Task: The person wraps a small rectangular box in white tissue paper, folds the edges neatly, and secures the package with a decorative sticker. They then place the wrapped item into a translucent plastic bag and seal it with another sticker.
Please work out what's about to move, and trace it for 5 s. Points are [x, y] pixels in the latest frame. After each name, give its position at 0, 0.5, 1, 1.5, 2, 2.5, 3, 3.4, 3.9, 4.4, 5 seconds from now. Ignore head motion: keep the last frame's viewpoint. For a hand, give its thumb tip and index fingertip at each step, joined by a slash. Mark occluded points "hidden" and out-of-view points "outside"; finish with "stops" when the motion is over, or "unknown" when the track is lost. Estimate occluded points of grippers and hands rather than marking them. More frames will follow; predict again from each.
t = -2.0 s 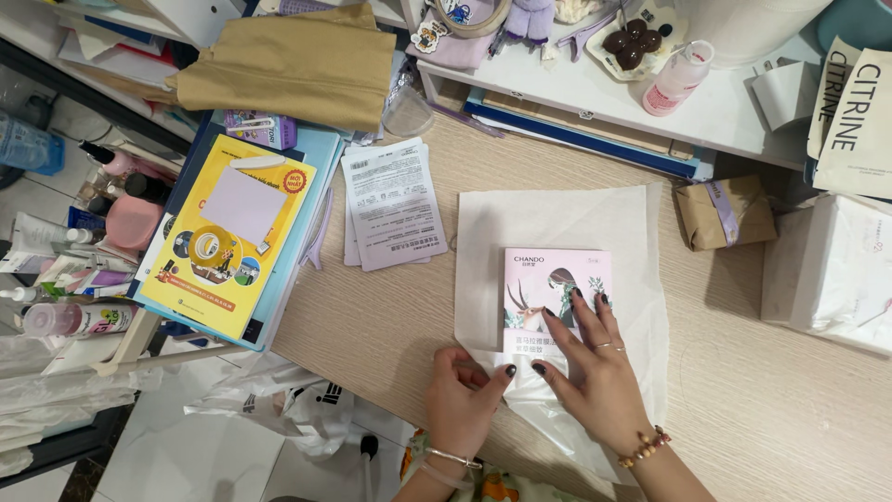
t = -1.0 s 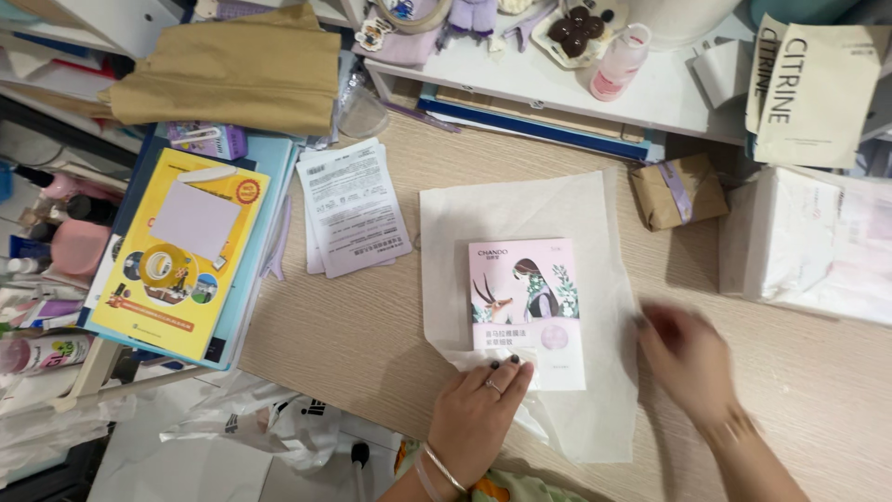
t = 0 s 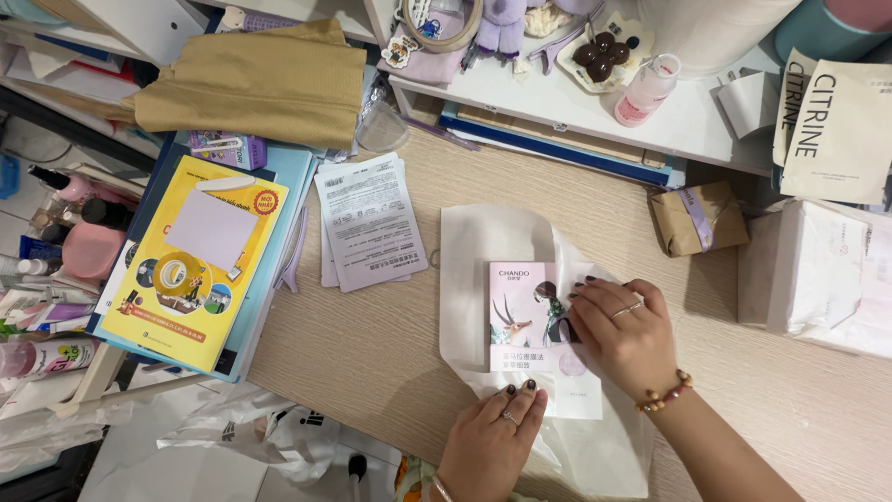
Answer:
pink CHANDO box: [542, 337] [541, 332] [554, 343] [552, 345] [548, 346] [544, 346] [542, 341] [540, 344] [541, 342] [545, 337] [513, 288]
white tissue paper sheet: [544, 342] [544, 334] [549, 341] [549, 337] [546, 339] [545, 338] [543, 334] [543, 337] [545, 335] [543, 326] [525, 303]
left hand: [525, 426]/[539, 393] [525, 319]/[526, 318] [554, 284]/[538, 249] [543, 279]/[540, 235] [540, 267]/[533, 271] [544, 268]/[531, 229] [530, 280]/[543, 249] [537, 279]/[538, 240] [537, 279]/[535, 232] [603, 178]/[601, 170] [681, 137]/[676, 142]
right hand: [574, 312]/[578, 303] [558, 321]/[561, 303] [634, 303]/[637, 295] [607, 322]/[616, 290] [558, 322]/[567, 292] [565, 320]/[572, 288] [556, 324]/[559, 299] [553, 328]/[554, 301] [554, 330]/[555, 302] [555, 333]/[556, 305] [550, 339]/[557, 319]

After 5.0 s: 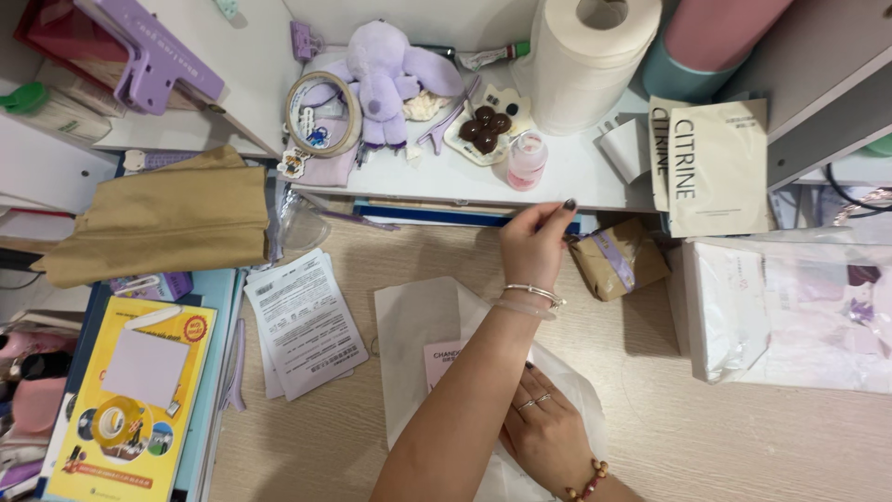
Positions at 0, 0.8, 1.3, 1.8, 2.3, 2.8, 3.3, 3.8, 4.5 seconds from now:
pink CHANDO box: [453, 370] [488, 421] [490, 426] [487, 425] [489, 430] [491, 431] [488, 425] [484, 430] [474, 382]
white tissue paper sheet: [467, 383] [492, 412] [493, 416] [493, 431] [492, 429] [491, 432] [488, 432] [486, 439] [475, 392]
small pale blue sticker: [573, 208] [485, 372] [487, 377] [484, 381] [483, 379] [484, 380] [486, 381] [484, 382] [502, 351]
left hand: [576, 202]/[575, 205] [470, 383]/[461, 390] [475, 385]/[444, 405] [528, 471]/[517, 423] [527, 445]/[505, 390] [528, 446]/[508, 393] [522, 499]/[516, 476] outside/[464, 489] [398, 447]/[418, 407]
right hand: [497, 417]/[500, 396] [498, 412]/[492, 384] [508, 418]/[505, 391] [612, 391]/[604, 379] [546, 364]/[559, 369] [533, 366]/[542, 369] [523, 354]/[530, 363] [530, 374]/[518, 367] [536, 369]/[533, 364]

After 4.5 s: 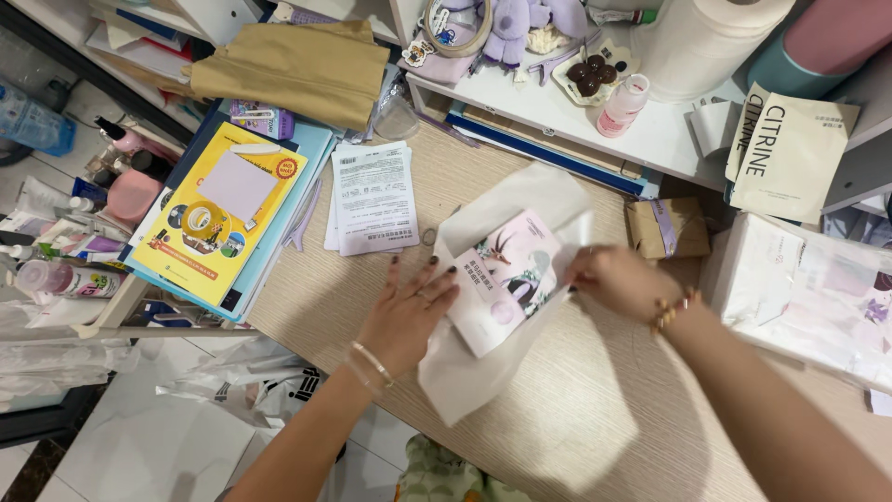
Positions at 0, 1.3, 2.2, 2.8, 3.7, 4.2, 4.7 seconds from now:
small pale blue sticker: [539, 261] [541, 284] hidden hidden [542, 290] stops
left hand: [426, 315]/[451, 288] [414, 358]/[392, 329] [415, 327]/[402, 337] [412, 324]/[395, 338] [458, 379]/[455, 367] [540, 362]/[536, 360] [538, 327]/[533, 325]
right hand: [564, 286]/[561, 284] [565, 326]/[561, 318] [533, 315]/[530, 282] [503, 317]/[496, 305] [574, 351]/[576, 338] [572, 334]/[566, 316] [568, 352]/[569, 322]

